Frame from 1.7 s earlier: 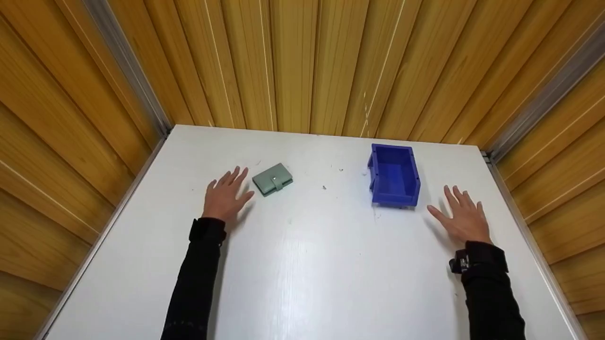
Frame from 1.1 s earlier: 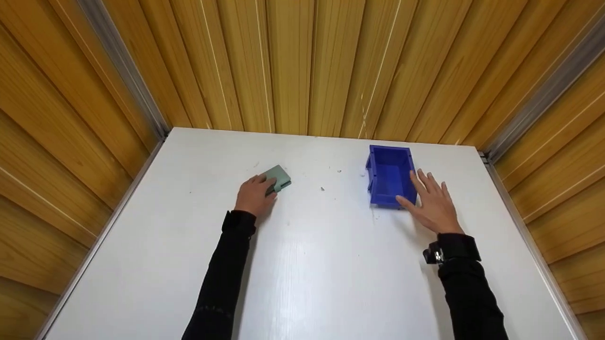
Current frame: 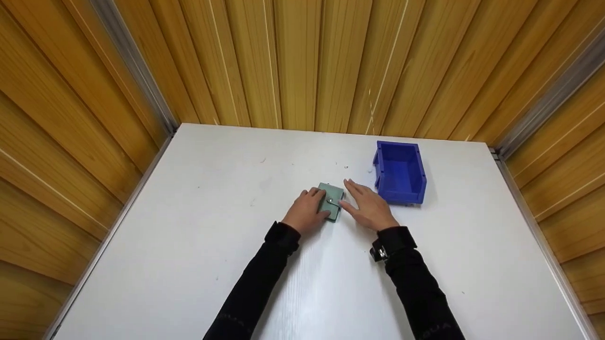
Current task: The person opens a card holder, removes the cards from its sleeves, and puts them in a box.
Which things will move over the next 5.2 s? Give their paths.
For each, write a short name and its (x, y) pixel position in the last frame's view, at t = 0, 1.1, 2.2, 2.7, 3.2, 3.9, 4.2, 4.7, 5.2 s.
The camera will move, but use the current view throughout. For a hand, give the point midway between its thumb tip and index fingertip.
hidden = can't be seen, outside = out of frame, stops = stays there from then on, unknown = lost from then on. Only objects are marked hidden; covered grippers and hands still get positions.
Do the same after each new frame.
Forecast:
left hand: (332, 204) (338, 202) (347, 197) (339, 199) (334, 202) (350, 205) (347, 202) (352, 208) (347, 202)
right hand: (347, 194) (344, 201) (352, 207) (367, 206) (370, 211) stops

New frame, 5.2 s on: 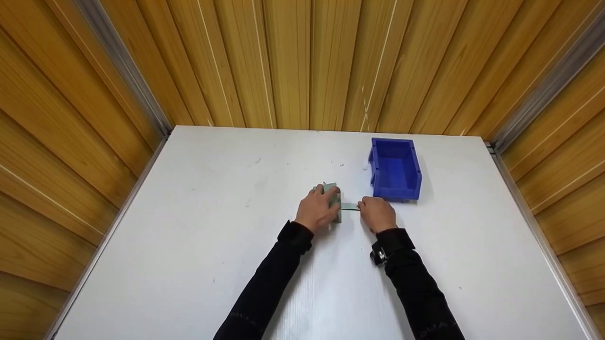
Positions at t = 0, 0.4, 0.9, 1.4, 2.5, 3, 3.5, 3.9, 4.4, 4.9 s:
green card holder: (330, 203) (325, 205) (315, 205) stops
red VIP card: hidden (323, 204) (323, 204) (323, 204) (323, 204) (323, 204) (323, 204) (322, 204) (311, 203) (298, 203)
left hand: (342, 201) (326, 192) (297, 200) (295, 206) (316, 206) (319, 205) (320, 205) (318, 205) (308, 203) (295, 203)
right hand: (366, 210) (367, 210) (366, 209) (366, 209) (336, 206) stops

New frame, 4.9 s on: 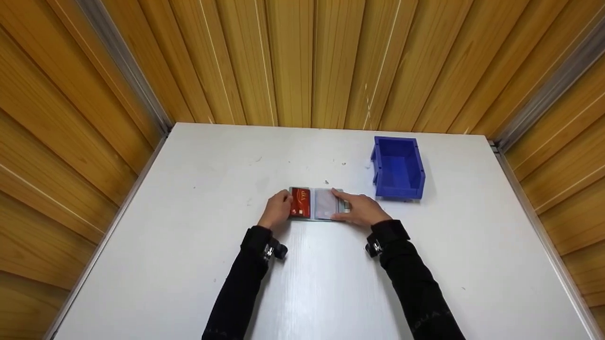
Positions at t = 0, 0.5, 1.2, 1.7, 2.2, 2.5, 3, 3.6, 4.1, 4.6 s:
red VIP card: (300, 202) (308, 186) (317, 187) (323, 191) (340, 184) (365, 175) (406, 163) (391, 171) (386, 171) (386, 171)
left hand: (297, 202) (304, 188) (312, 189) (319, 193) (312, 198) (309, 203) stops
right hand: (336, 206) (336, 206) (338, 184) (330, 191) (349, 184) (374, 175) (417, 166) (400, 172) (395, 177) (398, 180)

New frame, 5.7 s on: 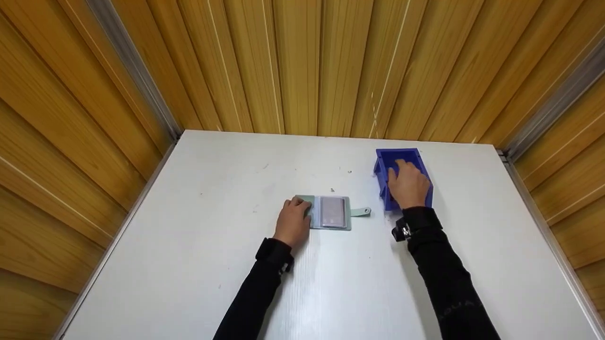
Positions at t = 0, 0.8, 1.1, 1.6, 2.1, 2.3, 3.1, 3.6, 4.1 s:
left hand: (315, 213) (315, 213) (315, 213) (314, 212) (309, 199) (309, 195) (311, 210) (311, 211) (326, 214)
right hand: (397, 170) (343, 213) (340, 216) (345, 220) (329, 210) (323, 216) (335, 215) (344, 214) (345, 214)

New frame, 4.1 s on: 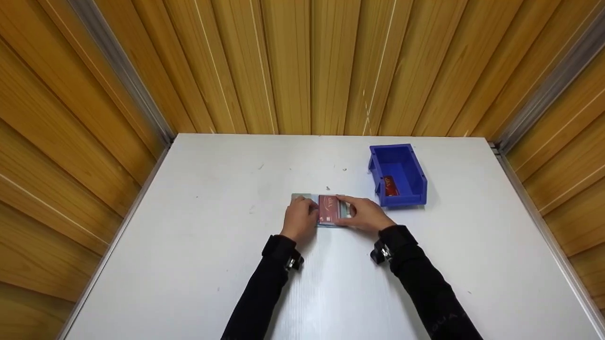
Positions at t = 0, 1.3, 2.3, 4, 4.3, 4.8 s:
red VIP card: (328, 209) (316, 208) (307, 191) (342, 180) (379, 162) (401, 168)
left hand: (322, 213) (313, 211) (302, 194) (310, 207) (309, 212) (310, 212)
right hand: (341, 212) (339, 213) (340, 213) (349, 180) (389, 162) (415, 166)

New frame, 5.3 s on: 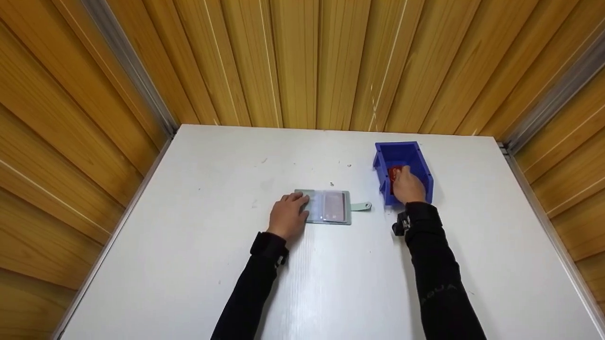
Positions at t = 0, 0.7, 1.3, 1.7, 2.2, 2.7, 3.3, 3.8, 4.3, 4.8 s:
left hand: (313, 208) (313, 207) (313, 207) (313, 207) (312, 207) (312, 207) (307, 189) (309, 204) (309, 204) (329, 207)
right hand: (405, 176) (402, 180) (398, 164) (345, 181) (340, 206) (344, 210) (325, 207) (337, 204) (347, 207) (347, 208)

